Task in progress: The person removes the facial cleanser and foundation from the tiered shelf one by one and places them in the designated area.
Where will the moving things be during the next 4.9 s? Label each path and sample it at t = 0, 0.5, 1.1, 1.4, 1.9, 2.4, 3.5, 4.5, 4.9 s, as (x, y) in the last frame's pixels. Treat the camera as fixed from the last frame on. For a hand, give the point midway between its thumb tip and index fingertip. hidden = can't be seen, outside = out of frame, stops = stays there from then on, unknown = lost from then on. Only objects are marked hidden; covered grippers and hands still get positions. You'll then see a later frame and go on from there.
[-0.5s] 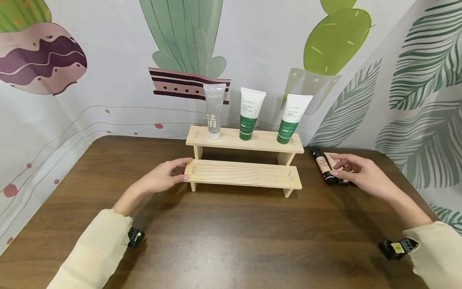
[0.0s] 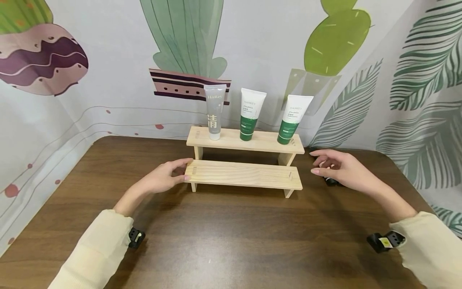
right hand: (312, 163) (293, 161) (268, 153) (254, 150) (234, 143) (226, 135) (215, 128) (216, 130) (218, 134)

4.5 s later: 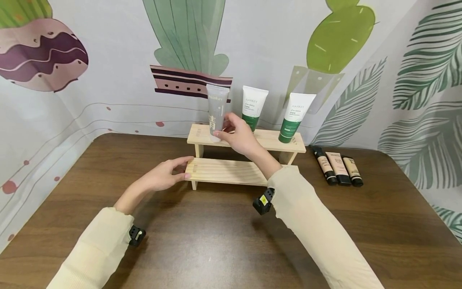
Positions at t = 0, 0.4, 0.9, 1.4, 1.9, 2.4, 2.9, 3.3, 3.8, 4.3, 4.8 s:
gray cleanser tube with white cap: (217, 112) (220, 116) (225, 121) (235, 124) (247, 128) (255, 131) (265, 134) (274, 137) (287, 140) (304, 147) (327, 159)
right hand: (217, 128) (219, 132) (225, 136) (234, 140) (246, 143) (255, 145) (264, 149) (273, 152) (286, 154) (303, 161) (326, 172)

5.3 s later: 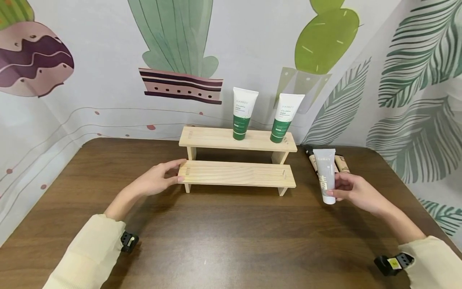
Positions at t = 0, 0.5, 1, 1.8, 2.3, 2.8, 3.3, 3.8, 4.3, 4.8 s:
gray cleanser tube with white cap: (326, 176) (337, 187) (337, 196) (339, 209) stops
right hand: (329, 189) (340, 200) (342, 210) (347, 219) (348, 213) (348, 213) (345, 213) (344, 211) (342, 197) (325, 184)

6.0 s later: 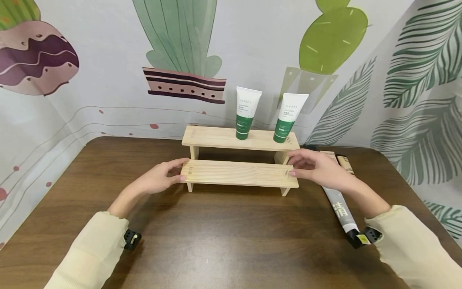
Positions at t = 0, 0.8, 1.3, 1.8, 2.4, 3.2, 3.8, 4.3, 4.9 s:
white and green cleanser tube: (245, 113) (245, 113) (245, 113) (246, 113) (247, 115) (255, 124) (262, 132) (269, 138) (278, 141)
right hand: (288, 165) (259, 141) (250, 131) (244, 125) (246, 127) (253, 135) (261, 143) (268, 148) (277, 153)

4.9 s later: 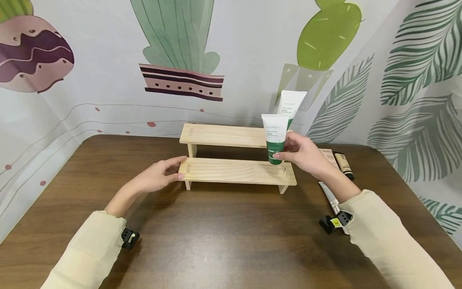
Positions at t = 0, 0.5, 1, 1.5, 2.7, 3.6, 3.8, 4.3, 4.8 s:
white and green cleanser tube: (276, 139) (282, 141) (287, 143) (299, 149) (335, 164) (358, 190) (360, 195) (364, 205) (360, 208)
right hand: (275, 150) (283, 152) (288, 154) (300, 160) (338, 176) (364, 200) (366, 205) (371, 214) (369, 216)

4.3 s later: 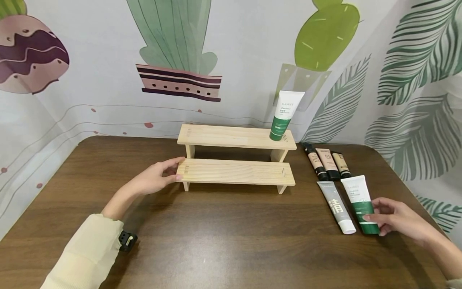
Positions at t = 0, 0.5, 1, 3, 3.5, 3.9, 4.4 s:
right hand: (368, 213) (367, 215) (370, 214) (366, 207) (366, 196) (354, 182) (330, 171)

